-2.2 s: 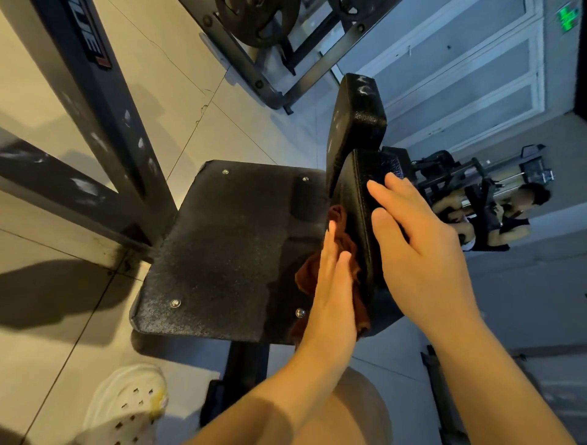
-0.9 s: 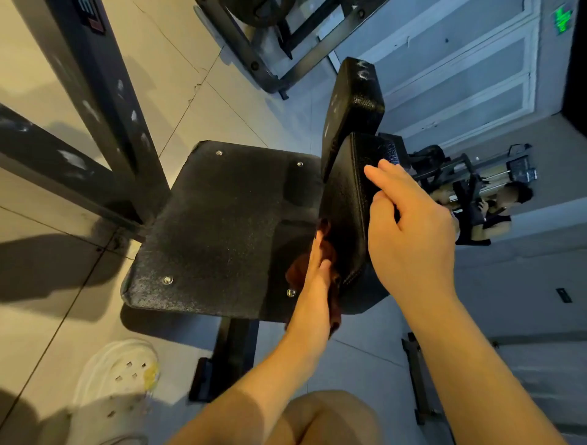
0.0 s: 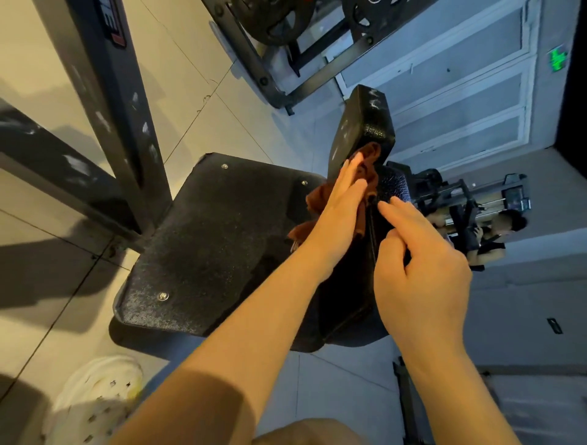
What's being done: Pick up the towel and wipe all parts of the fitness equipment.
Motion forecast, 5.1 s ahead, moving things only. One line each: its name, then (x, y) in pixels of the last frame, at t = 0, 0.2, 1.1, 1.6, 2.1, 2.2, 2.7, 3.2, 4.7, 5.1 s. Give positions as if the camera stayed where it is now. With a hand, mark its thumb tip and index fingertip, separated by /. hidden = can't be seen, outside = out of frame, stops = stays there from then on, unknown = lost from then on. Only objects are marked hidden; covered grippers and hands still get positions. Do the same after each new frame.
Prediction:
reddish-brown towel: (341, 195) (341, 196) (327, 275) (341, 208) (361, 185) (352, 202) (350, 215) (344, 301) (320, 310) (195, 281)
left hand: (358, 177)/(357, 159) (351, 183)/(359, 178) (349, 256)/(345, 231) (361, 188)/(367, 186) (376, 165)/(374, 150) (371, 189)/(372, 177) (367, 200)/(366, 192) (376, 305)/(351, 247) (326, 282)/(333, 269) (190, 249)/(215, 247)
right hand: (396, 233)/(382, 198) (398, 230)/(382, 198) (406, 230)/(383, 197) (403, 231)/(381, 201) (413, 225)/(386, 199) (410, 225)/(384, 200) (408, 223)/(384, 204) (411, 228)/(388, 206) (413, 225)/(387, 203) (284, 310)/(260, 276)

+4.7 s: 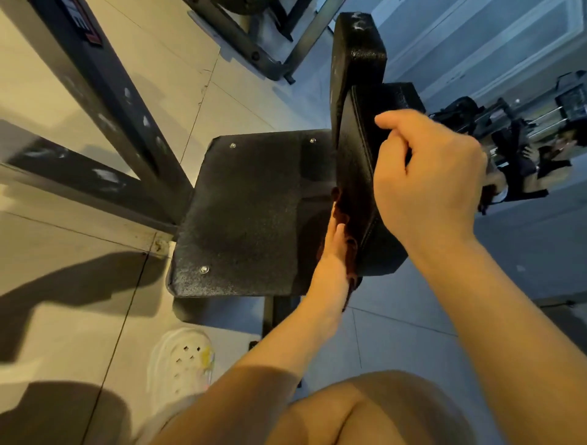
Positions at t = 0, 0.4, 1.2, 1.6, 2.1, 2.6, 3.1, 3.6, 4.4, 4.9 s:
reddish-brown towel: (342, 250) (218, 245) (189, 224) (226, 251) (228, 253) (261, 228) (216, 218) (276, 196) (294, 207) (300, 215)
left hand: (341, 221)/(348, 209) (204, 215)/(230, 214) (175, 184)/(211, 195) (260, 246)/(256, 226) (212, 232)/(220, 220) (115, 205)/(163, 195) (132, 194)/(164, 170) (115, 203)/(156, 171) (131, 212)/(166, 178) (136, 213)/(168, 179)
right hand: (403, 125)/(375, 115) (298, 247)/(268, 222) (263, 256)/(268, 245) (282, 240)/(285, 223) (201, 248)/(216, 229) (261, 218)/(272, 196) (193, 215)/(201, 191) (252, 191)/(274, 172) (267, 205)/(294, 187) (281, 216)/(300, 196)

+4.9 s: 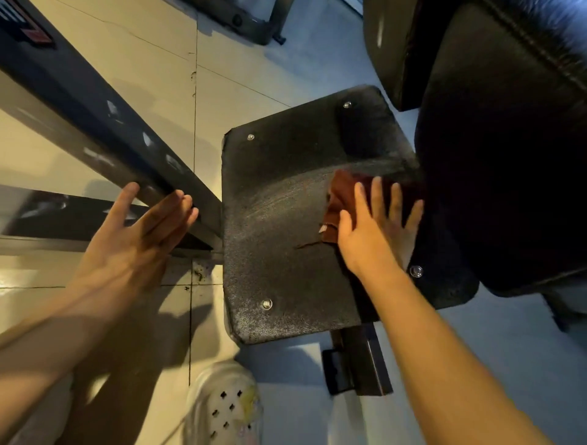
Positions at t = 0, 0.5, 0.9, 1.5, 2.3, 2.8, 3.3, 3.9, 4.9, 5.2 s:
reddish-brown towel: (367, 206) (264, 253) (375, 216) (375, 279) (303, 290) (253, 250) (255, 215) (421, 273) (372, 197) (344, 236)
left hand: (171, 254)/(197, 205) (197, 249)/(204, 201) (202, 250)/(204, 207) (192, 239)/(181, 204) (190, 249)/(203, 206) (183, 249)/(200, 205) (192, 242)/(200, 202) (307, 315)/(305, 260) (275, 313)/(284, 291) (284, 277)/(282, 252)
right hand: (343, 213)/(360, 181) (230, 265)/(236, 228) (346, 220)/(373, 189) (352, 293)/(370, 262) (271, 307)/(279, 274) (226, 264)/(223, 232) (224, 227)/(218, 200) (393, 282)/(414, 252) (345, 216)/(363, 182) (314, 273)/(336, 238)

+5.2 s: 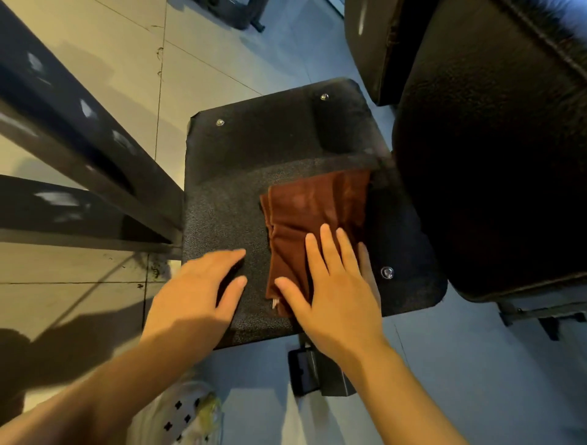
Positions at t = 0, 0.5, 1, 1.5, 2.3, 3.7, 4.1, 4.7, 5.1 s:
reddish-brown towel: (315, 234) (304, 255) (263, 287) (289, 282) (312, 207) (261, 216) (336, 250) (236, 291) (244, 281)
left hand: (248, 277)/(247, 249) (277, 256)/(269, 220) (213, 270)/(218, 243) (262, 259)/(258, 229) (246, 285)/(238, 267) (220, 271)/(213, 235) (229, 295)/(231, 258) (217, 271)/(215, 251) (211, 272)/(213, 240)
right hand: (282, 272)/(306, 236) (339, 229)/(332, 210) (312, 271)/(302, 239) (333, 239)/(333, 217) (269, 218)/(292, 177) (242, 230)/(249, 191) (307, 268)/(326, 232) (272, 241)/(257, 242) (207, 293)/(222, 267)

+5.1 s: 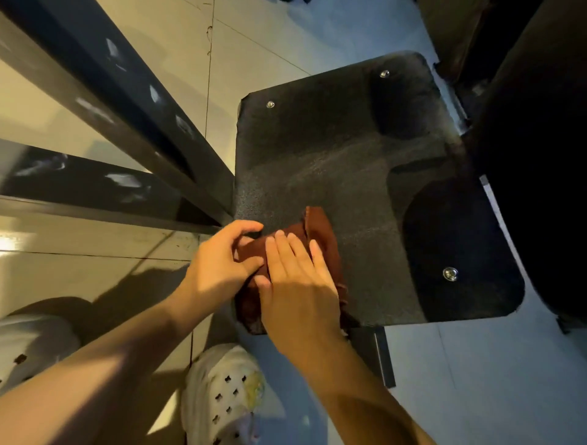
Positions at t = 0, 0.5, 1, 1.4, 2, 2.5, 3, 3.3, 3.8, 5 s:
reddish-brown towel: (293, 269) (397, 180) (372, 153) (296, 219) (407, 281) (479, 280) (338, 306) (310, 422) hidden hidden
left hand: (262, 257)/(265, 226) (250, 245)/(253, 213) (249, 259)/(255, 220) (254, 263)/(255, 230) (315, 338)/(311, 271) outside/(448, 374) (321, 397)/(325, 366) (296, 427)/(333, 377) unknown
right hand: (260, 278)/(271, 252) (351, 180)/(382, 150) (343, 157)/(361, 124) (255, 243)/(263, 199) (364, 304)/(371, 254) (462, 310)/(470, 277) (321, 336)/(311, 307) (302, 368)/(268, 348) unknown

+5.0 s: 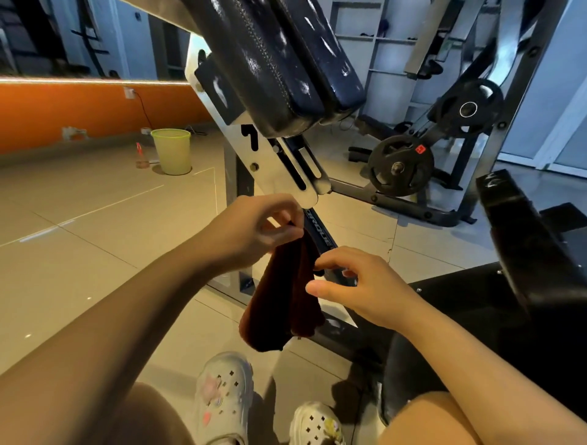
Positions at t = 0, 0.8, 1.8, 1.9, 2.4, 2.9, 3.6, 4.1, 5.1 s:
reddish-brown towel: (284, 289) (294, 295) (285, 297) (286, 306) (326, 312) (372, 316) (367, 303) (360, 302) (374, 317)
left hand: (303, 229)/(308, 226) (269, 234)/(292, 235) (282, 255)/(286, 247) (284, 264)/(290, 257) (333, 278)/(324, 267) (366, 297)/(365, 295) (323, 265)/(321, 246) (320, 262)/(320, 244) (320, 261)/(320, 243)
right hand: (304, 284)/(307, 263) (314, 253)/(307, 252) (319, 275)/(315, 264) (324, 274)/(318, 266) (363, 292)/(356, 277) (396, 302)/(388, 294) (362, 293)/(370, 286) (351, 305)/(365, 292) (356, 320)/(375, 311)

